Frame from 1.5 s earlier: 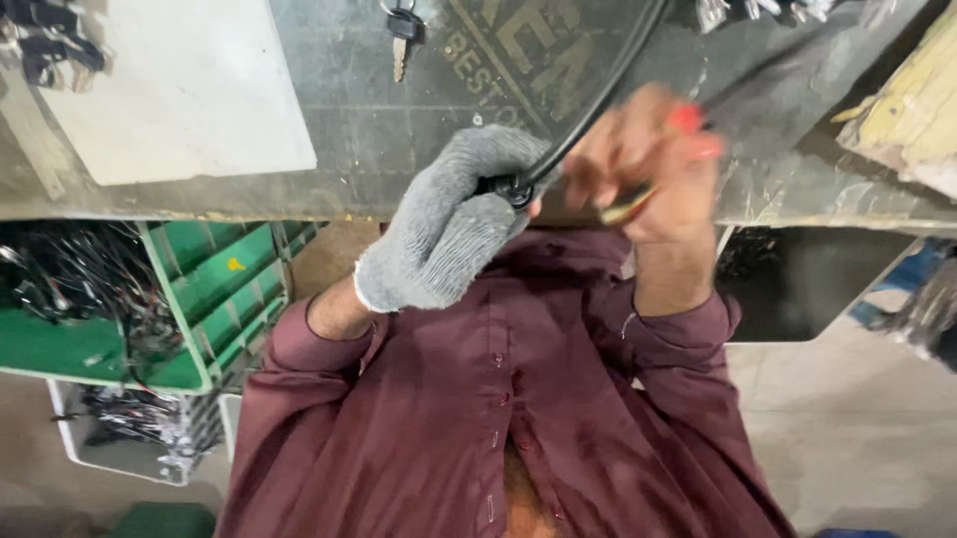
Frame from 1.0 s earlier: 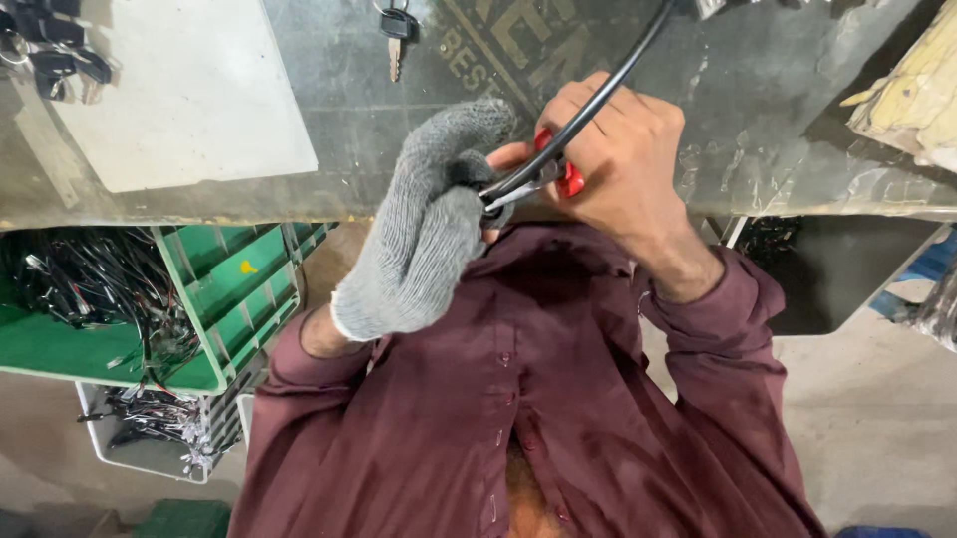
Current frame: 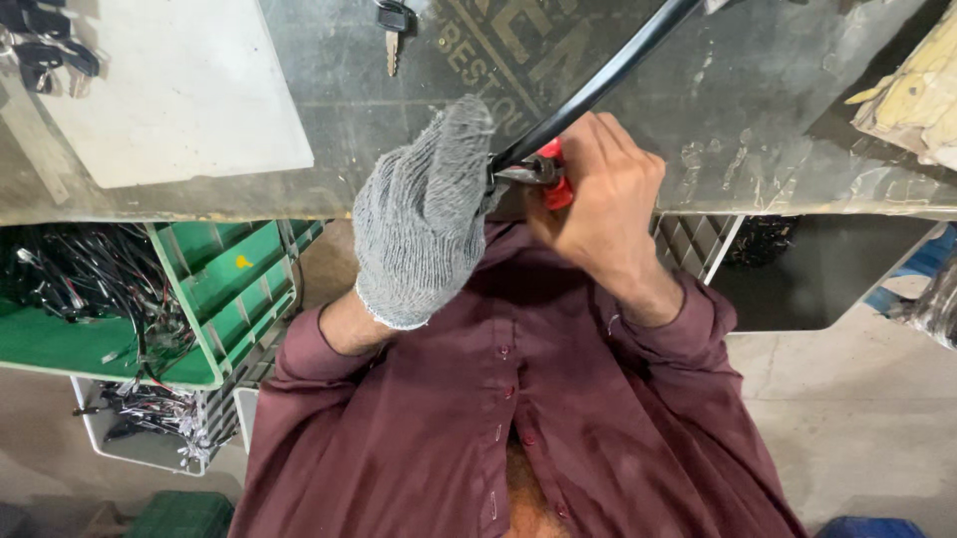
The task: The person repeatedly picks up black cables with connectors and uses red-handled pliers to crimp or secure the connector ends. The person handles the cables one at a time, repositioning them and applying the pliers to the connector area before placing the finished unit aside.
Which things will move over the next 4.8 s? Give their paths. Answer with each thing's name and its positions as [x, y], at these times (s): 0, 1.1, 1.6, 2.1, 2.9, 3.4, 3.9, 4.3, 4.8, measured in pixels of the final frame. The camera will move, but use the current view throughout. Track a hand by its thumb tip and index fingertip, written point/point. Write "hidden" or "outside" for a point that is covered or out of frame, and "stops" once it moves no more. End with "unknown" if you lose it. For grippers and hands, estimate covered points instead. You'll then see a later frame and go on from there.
red-handled pliers: [550, 173] [552, 188] [564, 76] [574, 72] stops
black cable with switch: [576, 111] [603, 191] [119, 90] [86, 17] [86, 17] [86, 17] [86, 17] [86, 17] hidden
black cable with switch: hidden hidden hidden hidden [558, 116] [362, 176] [661, 269] [521, 83] [437, 172]
left hand: [474, 206]/[471, 135] [473, 262]/[502, 166] [111, 88]/outside [397, 7]/outside [425, 114]/[446, 94] [260, 194]/[360, 149] [610, 304]/[619, 291] [484, 145]/[510, 127] [481, 181]/[460, 136]
right hand: [522, 176]/[558, 149] [485, 175]/[537, 164] [515, 88]/[571, 24] outside [537, 210]/[488, 219] [454, 217]/[475, 211] outside/[835, 302] [837, 31]/outside [498, 167]/[515, 109]

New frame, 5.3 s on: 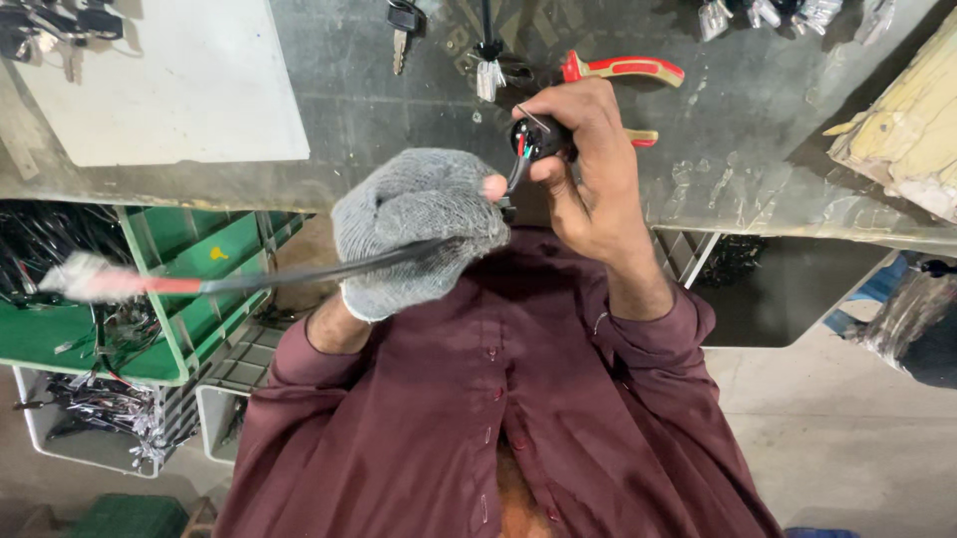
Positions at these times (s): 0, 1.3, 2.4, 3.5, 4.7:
red-handled pliers: [583, 75] [583, 75] [576, 109] [548, 164] hidden
black cable with switch: [426, 251] [445, 115] [446, 84] [537, 122] [590, 199]
left hand: [506, 235]/[493, 212] [539, 195]/[549, 125] [457, 154]/[464, 122] [516, 209]/[487, 112] [507, 268]/[532, 162]
right hand: [526, 170]/[532, 101] [528, 176]/[503, 149] [540, 130]/[598, 78] [520, 169]/[543, 131] [500, 194]/[534, 164]

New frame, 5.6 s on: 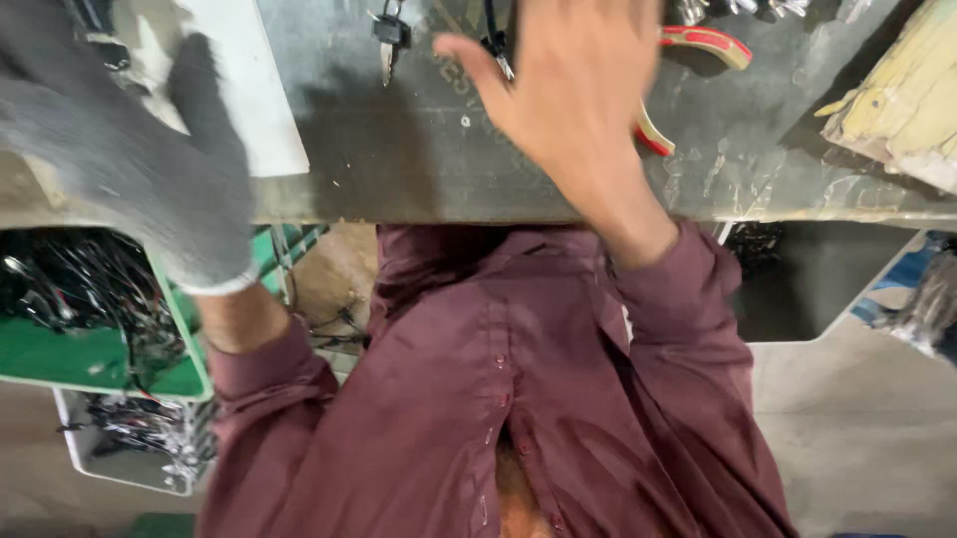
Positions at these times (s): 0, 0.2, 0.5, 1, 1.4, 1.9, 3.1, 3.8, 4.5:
black cable with switch: [490, 15] [534, 128] [599, 299] [612, 97] [414, 336] [413, 143] [420, 193] [503, 104] [445, 165]
left hand: [209, 75]/outside [346, 93]/[279, 13] [428, 152]/[393, 56] [486, 213]/[505, 202] [470, 161]/[506, 108] [444, 188]/[447, 120] [476, 186]/[452, 140] [515, 173]/[488, 95] [501, 232]/[511, 206]

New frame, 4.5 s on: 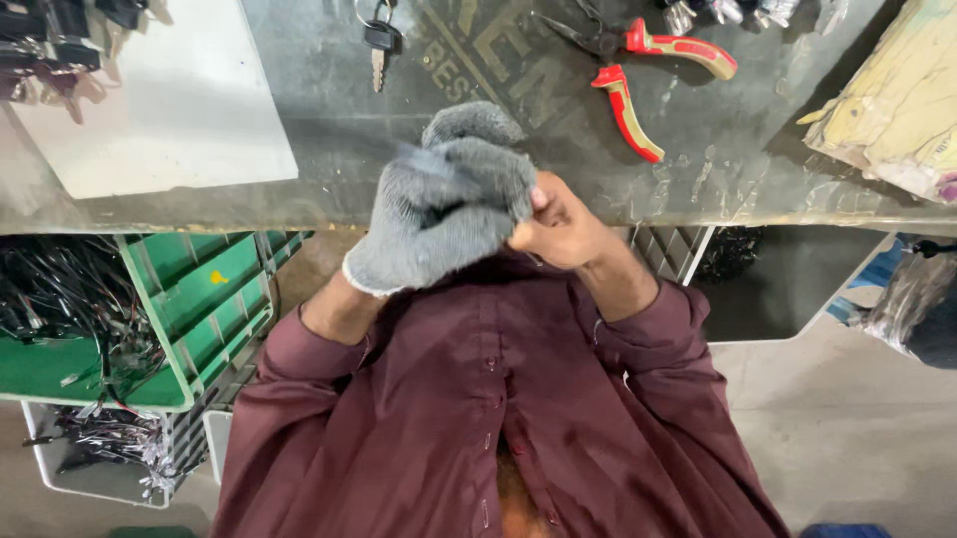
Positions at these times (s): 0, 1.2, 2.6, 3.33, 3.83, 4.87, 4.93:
red-handled pliers: [628, 60] [552, 173] [530, 183] [572, 88] [582, 85] stops
black cable with switch: [441, 167] [577, 165] [533, 135] [58, 96] hidden hidden hidden
black cable with switch: hidden hidden hidden hidden hidden [447, 244] [341, 349]
left hand: [502, 236]/[512, 210] [483, 225]/[487, 154] [496, 228]/[481, 135] [116, 112]/[82, 60] [387, 22]/outside [461, 140]/[484, 113] [478, 138]/[501, 116]
right hand: [513, 239]/[485, 179] [510, 157]/[537, 147] [498, 177]/[532, 161] [509, 101]/[576, 2] outside/[652, 26] [428, 270]/[441, 253] [341, 363]/[347, 342]

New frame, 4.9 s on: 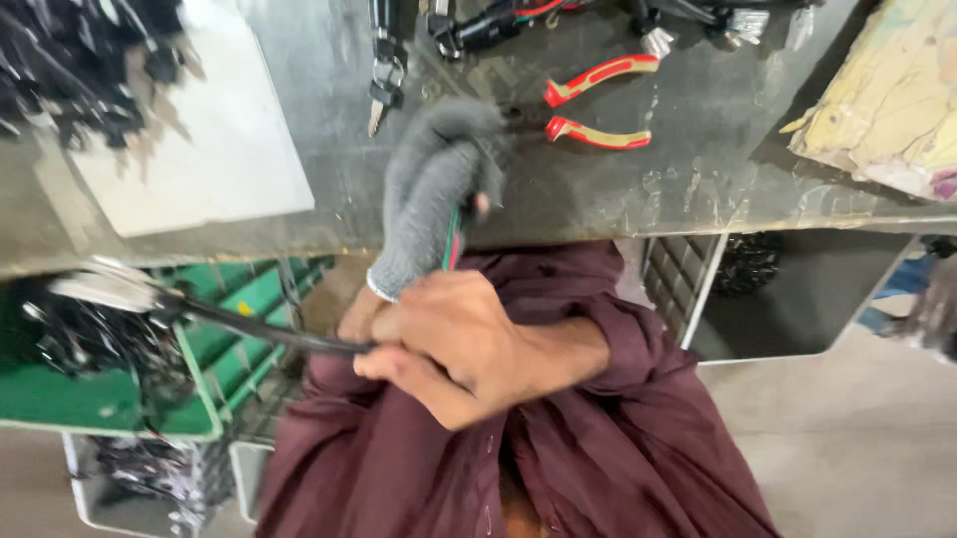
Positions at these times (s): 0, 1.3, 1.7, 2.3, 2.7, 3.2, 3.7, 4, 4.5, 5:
red-handled pliers: [565, 111] [565, 111] [565, 111] [565, 111] [565, 111] [565, 111] [565, 111] [568, 112] [548, 184] [543, 192]
black cable with switch: [359, 350] [618, 224] [434, 149] [429, 190] [519, 130] [450, 184] [494, 135] [468, 145] [555, 176] [526, 166]
left hand: [476, 162]/[496, 143] [525, 271]/[540, 246] [467, 171]/[463, 144] [510, 213]/[483, 156] [524, 204]/[500, 130] [508, 260]/[519, 218] [487, 213]/[496, 148] [466, 227]/[473, 179] [523, 241]/[526, 176] [501, 257]/[485, 159]
right hand: [359, 359]/[363, 339] [786, 217]/[781, 166] [497, 222]/[502, 180] [546, 213]/[523, 171] [542, 188]/[525, 169] [534, 255]/[498, 215] [519, 208]/[534, 146] [528, 167]/[586, 87] [523, 188]/[538, 158] [507, 193]/[534, 169]

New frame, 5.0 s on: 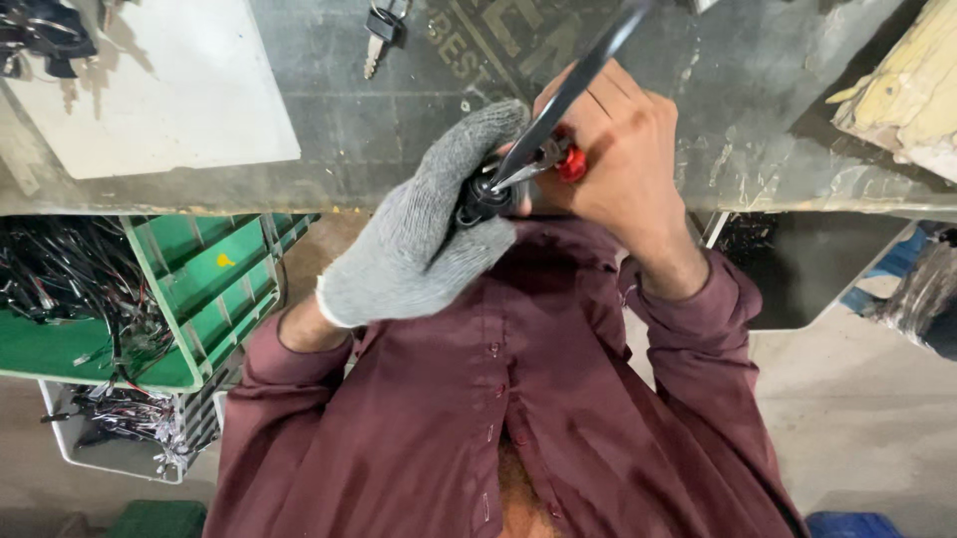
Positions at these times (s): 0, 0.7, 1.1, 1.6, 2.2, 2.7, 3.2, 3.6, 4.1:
red-handled pliers: [559, 157] [550, 172] [549, 182] [527, 141] [584, 101] stops
black cable with switch: [544, 126] [555, 113] [566, 123] [539, 93] hidden hidden hidden hidden hidden
black cable with switch: hidden hidden hidden hidden hidden [539, 133] [395, 278] [361, 165] [645, 266]
left hand: [508, 228]/[498, 115] [475, 200]/[477, 129] [514, 233]/[512, 128] [451, 172]/[429, 115] [470, 92]/outside [495, 221]/[508, 192] [478, 148]/[467, 129] [397, 203]/[422, 189] [574, 300]/[578, 277]
right hand: [515, 154]/[549, 129] [547, 174]/[559, 151] [512, 161]/[553, 151] [507, 136]/[543, 108] [685, 2]/outside [587, 165]/[562, 125] [446, 305]/[445, 273] [459, 207]/[502, 150] [956, 336]/[868, 287]

